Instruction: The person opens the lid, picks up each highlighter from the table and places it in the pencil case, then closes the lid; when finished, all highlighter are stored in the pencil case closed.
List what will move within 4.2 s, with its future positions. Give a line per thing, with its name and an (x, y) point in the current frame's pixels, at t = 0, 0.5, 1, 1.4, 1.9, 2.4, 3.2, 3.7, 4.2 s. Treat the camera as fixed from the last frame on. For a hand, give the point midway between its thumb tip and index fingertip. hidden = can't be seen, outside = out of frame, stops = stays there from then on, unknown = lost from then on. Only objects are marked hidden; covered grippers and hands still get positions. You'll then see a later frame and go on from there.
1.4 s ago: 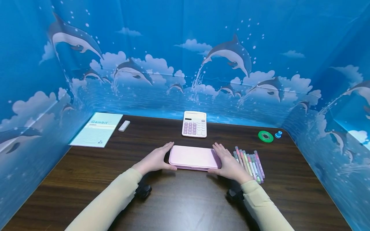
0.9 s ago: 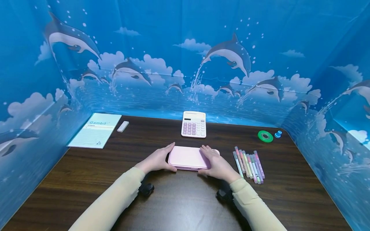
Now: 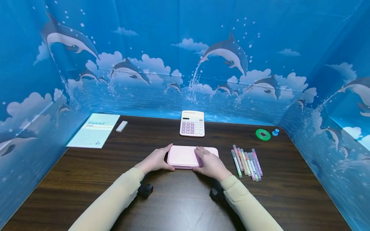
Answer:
right hand: (190, 160) (190, 161) (192, 164) (192, 166) (191, 166) (192, 164) (193, 156) (200, 148) (211, 142)

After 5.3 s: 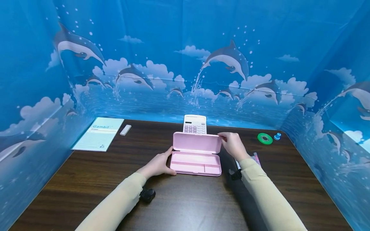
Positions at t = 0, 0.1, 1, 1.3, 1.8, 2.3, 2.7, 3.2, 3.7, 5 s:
pink-purple highlighter: (258, 160) (258, 160) (258, 160) (258, 160) (258, 160) (261, 166) (262, 166) (259, 159) (243, 154) (201, 154)
right hand: (215, 137) (214, 137) (227, 140) (239, 149) (256, 164) (258, 167) (259, 169) (258, 164) (242, 157) (199, 157)

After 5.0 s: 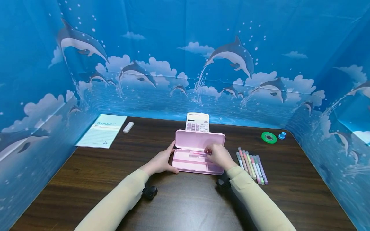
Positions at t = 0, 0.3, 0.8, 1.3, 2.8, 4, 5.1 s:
lavender highlighter: (262, 169) (262, 169) (262, 169) (262, 169) (262, 169) (264, 165) (241, 158)
right hand: (201, 155) (201, 154) (210, 152) (223, 154) (259, 167) (262, 167) (238, 159)

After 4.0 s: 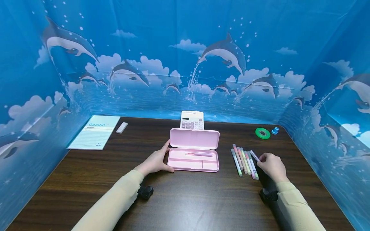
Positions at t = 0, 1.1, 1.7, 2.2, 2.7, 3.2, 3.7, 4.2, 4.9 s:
lavender highlighter: (258, 160) (235, 154) (214, 153) (200, 155) (197, 156) (200, 158) stops
right hand: (257, 163) (232, 156) (211, 155) (197, 156) (193, 154) (203, 151) (218, 153) (237, 157) (250, 163)

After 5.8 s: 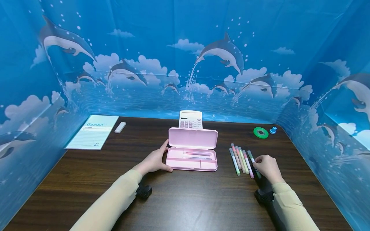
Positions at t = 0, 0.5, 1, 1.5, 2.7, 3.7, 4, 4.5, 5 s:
gray-green highlighter: (254, 164) (253, 159) (239, 153) (223, 151) (199, 156) stops
right hand: (252, 164) (251, 162) (237, 156) (220, 153) (197, 153) (231, 154) (241, 157) (245, 163) (248, 165)

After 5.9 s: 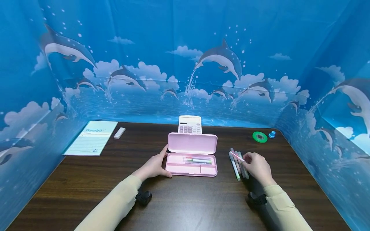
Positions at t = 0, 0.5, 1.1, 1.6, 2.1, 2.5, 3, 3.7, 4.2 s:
pink highlighter: (241, 159) (222, 157) (203, 157) (196, 156) stops
right hand: (239, 163) (221, 159) (203, 159) (195, 159) (200, 156) (214, 157) (233, 160) (242, 166) (246, 168)

